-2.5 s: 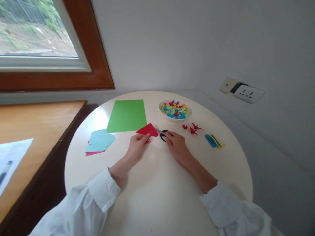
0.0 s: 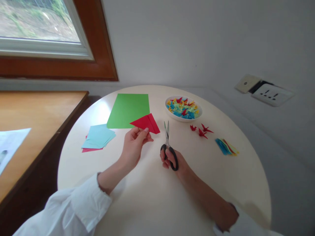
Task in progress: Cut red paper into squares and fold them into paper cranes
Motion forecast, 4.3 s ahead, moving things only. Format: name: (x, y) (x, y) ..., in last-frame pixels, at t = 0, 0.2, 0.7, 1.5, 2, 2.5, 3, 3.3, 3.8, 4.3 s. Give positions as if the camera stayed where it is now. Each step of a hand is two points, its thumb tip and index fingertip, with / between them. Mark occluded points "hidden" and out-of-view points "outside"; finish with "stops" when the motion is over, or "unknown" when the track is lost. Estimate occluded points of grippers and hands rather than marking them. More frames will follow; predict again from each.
black-handled scissors: (167, 145) (164, 148) (161, 150) stops
right hand: (165, 149)/(163, 160) (162, 154)/(163, 163) (158, 156)/(163, 165) stops

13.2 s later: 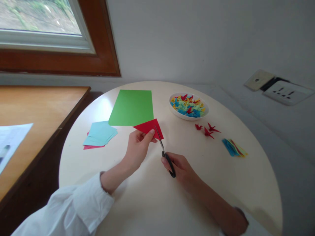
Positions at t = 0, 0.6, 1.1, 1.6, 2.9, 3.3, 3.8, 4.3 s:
left hand: (155, 130)/(157, 134) (156, 130)/(157, 134) (156, 130)/(157, 134) (156, 131)/(158, 136) (157, 132)/(159, 138) stops

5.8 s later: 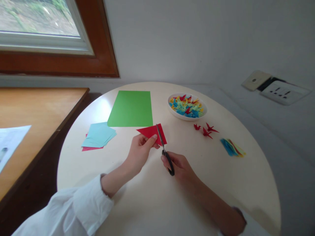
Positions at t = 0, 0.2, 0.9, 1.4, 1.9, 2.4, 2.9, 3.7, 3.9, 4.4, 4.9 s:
folded red paper: (151, 132) (151, 132) (145, 127) (145, 128) (143, 126) (136, 121) (136, 122) (137, 121) stops
black-handled scissors: (164, 149) (165, 148) (167, 152) (170, 145) (175, 137) (156, 114) (153, 114) stops
narrow red paper strip: hidden (164, 132) (159, 137) (161, 135) (156, 134) (147, 131) (147, 130) (147, 128) (153, 129) (243, 141) (235, 145)
left hand: (159, 136)/(159, 143) (159, 136)/(158, 142) (151, 129)/(154, 131) (152, 130)/(151, 130) (148, 129)/(149, 128) (142, 124)/(143, 123) stops
right hand: (158, 156)/(170, 166) (162, 153)/(171, 165) (166, 148)/(171, 159) (172, 143)/(177, 155) (172, 139)/(176, 150) (158, 118)/(160, 120) (156, 117)/(158, 117) (152, 131)/(154, 139) (161, 133)/(162, 138) (245, 143)/(245, 151) (238, 149)/(240, 158)

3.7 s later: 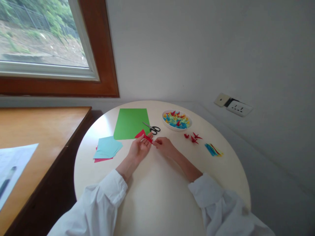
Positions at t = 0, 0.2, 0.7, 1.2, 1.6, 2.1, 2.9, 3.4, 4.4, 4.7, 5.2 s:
folded red paper: (141, 134) (140, 134) (141, 134) (142, 135) (147, 136) (156, 144) (159, 146) stops
narrow red paper strip: (149, 139) (153, 139) (219, 144) (215, 148) stops
left hand: (145, 136)/(145, 134) (145, 136)/(145, 135) (145, 137)/(144, 135) (144, 137)/(145, 136) (151, 138)/(151, 139) (162, 149)/(160, 152) (160, 143)/(161, 148) (160, 147)/(161, 146) (162, 149)/(160, 148) (162, 149)/(159, 148) (160, 145)/(156, 141)
right hand: (152, 141)/(155, 148) (160, 142)/(161, 147) (221, 146)/(222, 152) (219, 151)/(221, 158) (231, 135)/(231, 145) (159, 146)/(157, 144) (161, 147)/(162, 150) (161, 148)/(162, 149) (183, 139)/(184, 133) (186, 139)/(187, 134) (184, 138)/(185, 131)

